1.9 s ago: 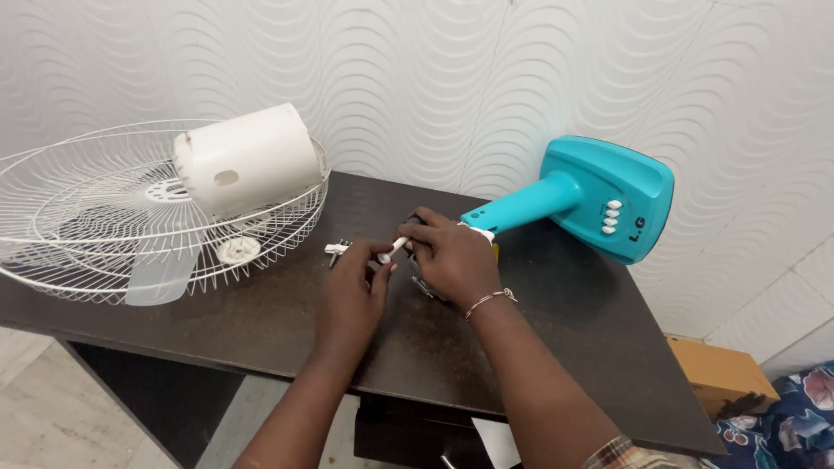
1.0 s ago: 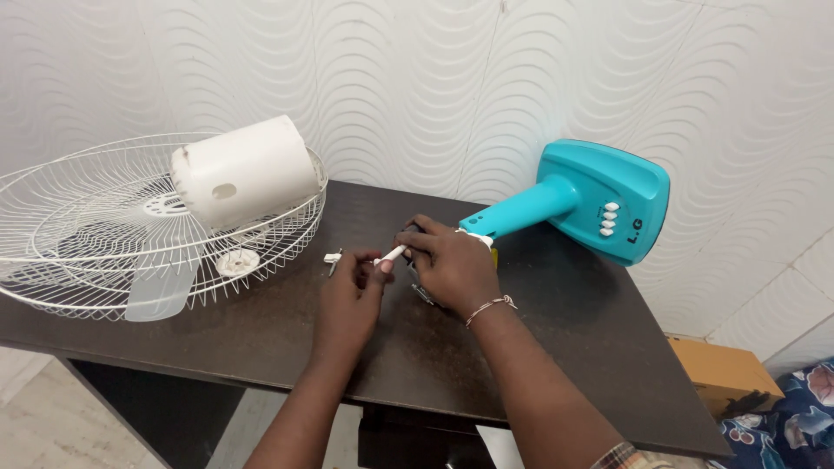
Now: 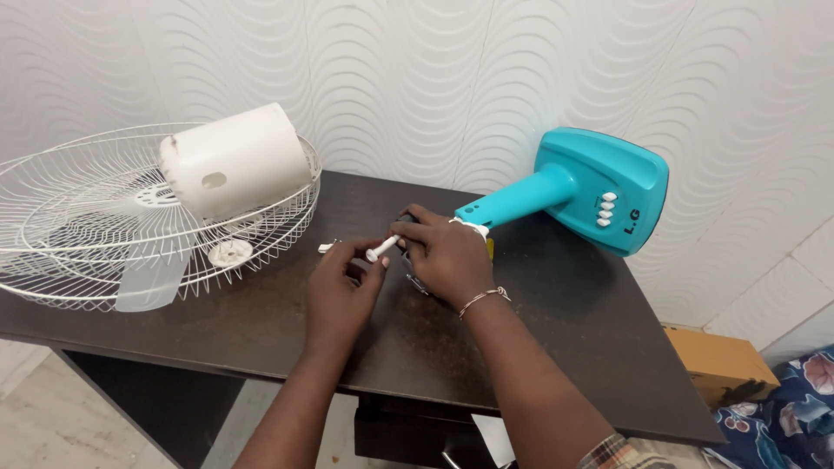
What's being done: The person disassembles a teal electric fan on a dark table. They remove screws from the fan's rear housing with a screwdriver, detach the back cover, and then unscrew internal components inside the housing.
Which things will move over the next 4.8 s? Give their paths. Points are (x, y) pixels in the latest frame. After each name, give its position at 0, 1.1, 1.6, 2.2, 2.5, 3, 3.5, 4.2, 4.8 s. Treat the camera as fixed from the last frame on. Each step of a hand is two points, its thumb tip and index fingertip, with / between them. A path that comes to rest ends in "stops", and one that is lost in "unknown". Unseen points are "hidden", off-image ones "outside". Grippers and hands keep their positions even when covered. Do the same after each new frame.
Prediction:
teal fan stand with base: (575, 186) (575, 186) (575, 186) (575, 186) (575, 186) (575, 186) (575, 186) (575, 186) (590, 202)
white plastic knob pin: (382, 248) (347, 260) (364, 290) (345, 259) stops
left hand: (384, 261)/(377, 244) (352, 268)/(343, 262) (374, 304)/(356, 290) (337, 267)/(331, 256) (393, 266)/(384, 232) (418, 242)/(411, 211) (407, 241)/(404, 214) (399, 234)/(398, 213) (413, 209)/(392, 203)
right hand: (405, 240)/(395, 230) (406, 243)/(393, 238) (405, 243)/(392, 238) (407, 240)/(394, 236) (406, 239)/(395, 231) (411, 236)/(434, 193) (451, 230)/(455, 209) (492, 238)/(493, 222) (480, 240)/(484, 222)

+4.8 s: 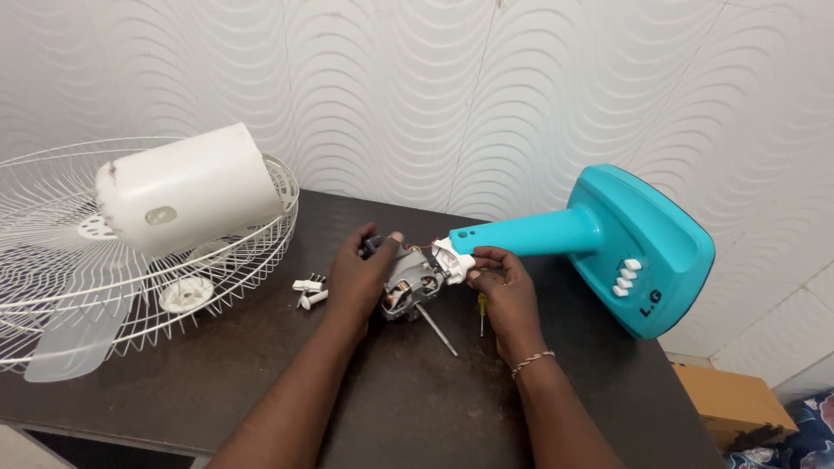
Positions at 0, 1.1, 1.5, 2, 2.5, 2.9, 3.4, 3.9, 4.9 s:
teal fan stand with base: (597, 237) (589, 252) (589, 252) (589, 252) (594, 271) (598, 277) (599, 270) (593, 265) (609, 274)
grey metal fan motor: (407, 280) (403, 293) (392, 331) (396, 280) (400, 255) (396, 243) (384, 238) (380, 228) (395, 230)
yellow-handled screwdriver: (482, 307) (486, 289) (486, 294) (433, 321) (532, 275) (576, 281) (581, 272) (572, 267) (549, 296)
left hand: (395, 240)/(373, 230) (410, 274)/(405, 259) (467, 322)/(432, 281) (403, 303)/(384, 251) (385, 297)/(387, 241) (392, 289)/(360, 225) (367, 280)/(359, 215) (368, 266)/(367, 205) (373, 273)/(366, 210)
right hand: (472, 274)/(476, 253) (473, 292)/(488, 283) (494, 286)/(495, 280) (428, 324)/(449, 304) (506, 270)/(501, 297) (547, 253)/(524, 287) (551, 250)/(545, 267) (543, 250)/(540, 267) (516, 274)/(526, 278)

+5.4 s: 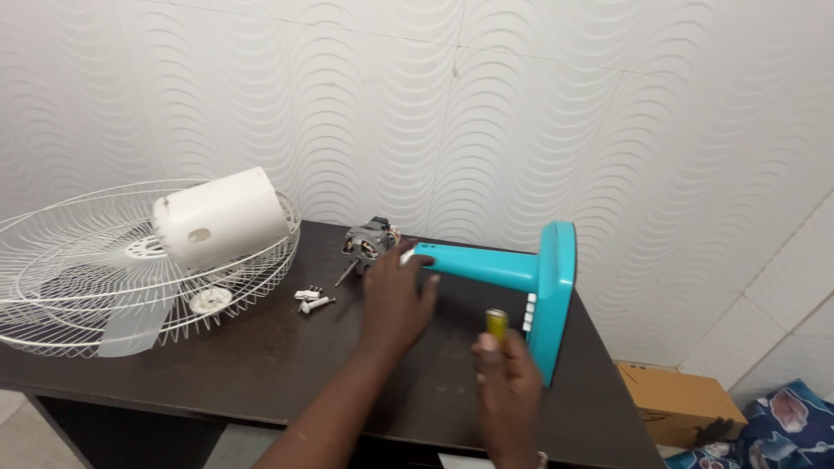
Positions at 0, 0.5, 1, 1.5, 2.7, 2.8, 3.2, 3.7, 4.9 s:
teal fan stand with base: (534, 276) (498, 290) (447, 314) (439, 319) (442, 321) (441, 321) (441, 318) (442, 321) (436, 316)
yellow-handled screwdriver: (496, 328) (616, 344) (570, 342) (547, 343) (559, 287) (560, 286) (558, 285) (559, 281) (532, 276)
left hand: (437, 280)/(428, 257) (539, 329)/(519, 264) (443, 342)/(432, 281) (473, 308)/(437, 275) (480, 292)/(507, 251) (481, 292)/(508, 252) (478, 292)/(505, 253) stops
right hand: (487, 334)/(476, 354) (646, 330)/(609, 322) (579, 327)/(567, 328) (551, 335)/(573, 335) (569, 282)/(590, 284) (569, 280)/(590, 283) (568, 279)/(589, 283) (562, 275)/(586, 274) (533, 278)/(537, 287)

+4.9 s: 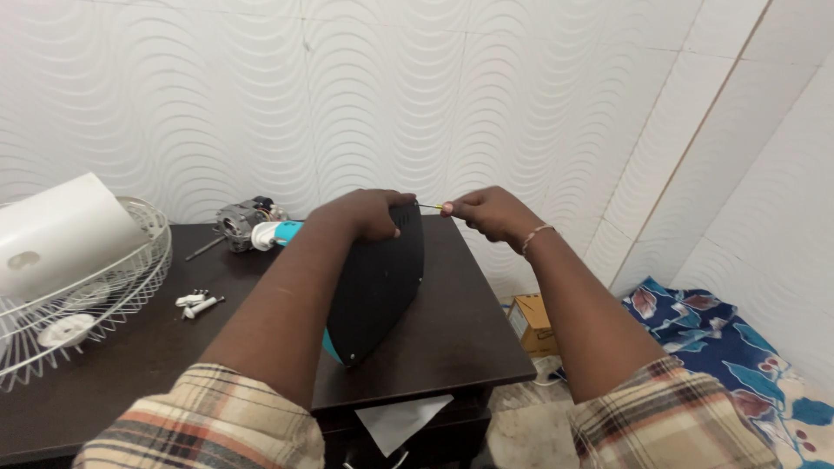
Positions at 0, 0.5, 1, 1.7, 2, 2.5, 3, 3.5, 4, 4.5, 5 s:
yellow-handled screwdriver: (442, 208) (446, 201) (448, 210) (447, 210) (451, 219) (453, 211) (466, 217) (466, 215) stops
right hand: (440, 209)/(449, 219) (445, 209)/(444, 197) (440, 199)/(449, 234) (442, 217)/(445, 207) (450, 208)/(470, 199) (463, 209)/(487, 204) (477, 213)/(502, 208) (472, 207)/(503, 197) (480, 211)/(494, 205) (474, 198)/(495, 193) (478, 209)/(495, 204)

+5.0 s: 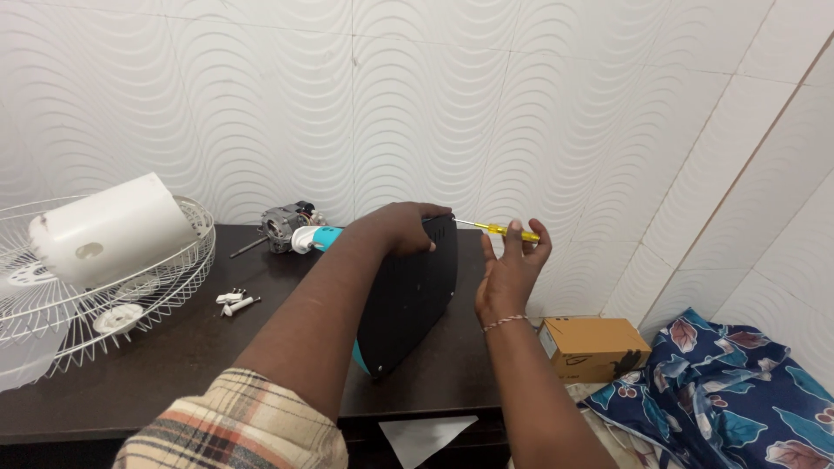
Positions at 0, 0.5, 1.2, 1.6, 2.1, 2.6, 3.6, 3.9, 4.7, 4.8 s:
yellow-handled screwdriver: (502, 231) (502, 225) (503, 230) (503, 226) (505, 222) (507, 223) (475, 227) (473, 227) (464, 224) (465, 223)
right hand: (513, 232)/(530, 227) (518, 218)/(529, 215) (515, 225)/(543, 218) (518, 220)/(534, 215) (517, 216)/(535, 210) (518, 221)/(546, 213) (451, 218)/(449, 222) (452, 221)/(451, 223) (454, 217)/(463, 220) (453, 215)/(463, 221)

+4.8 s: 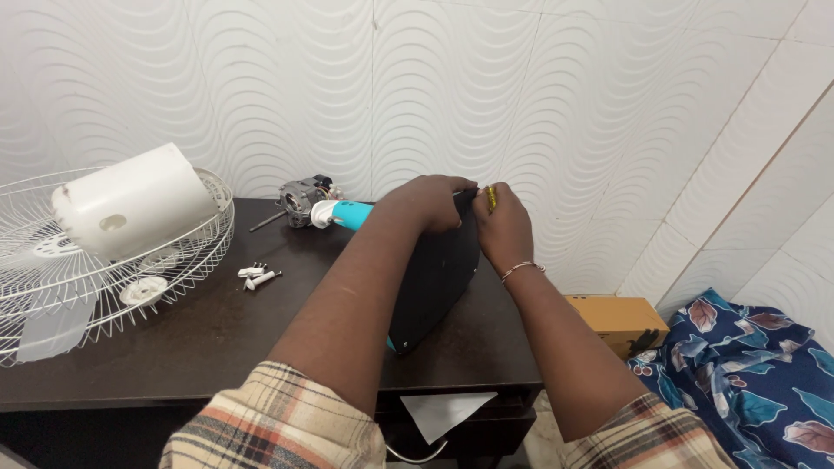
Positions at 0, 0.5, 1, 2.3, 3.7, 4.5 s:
teal fan stand with base: (426, 262) (427, 261) (426, 262) (442, 263) (421, 248) (427, 245)
yellow-handled screwdriver: (491, 199) (497, 196) (506, 203) (503, 192) hidden (469, 276)
small metal screw: hidden (478, 192) (476, 190) hidden hidden (285, 296)
left hand: (447, 223)/(475, 183) (450, 224)/(472, 183) (448, 223)/(472, 184) (460, 188)/(461, 191) (323, 317)/(303, 295) (430, 335)/(412, 316)
right hand: (480, 191)/(489, 197) (479, 198)/(487, 194) (477, 192)/(480, 195) (482, 177)/(481, 175) (440, 184)/(430, 186) (489, 222)/(474, 206)

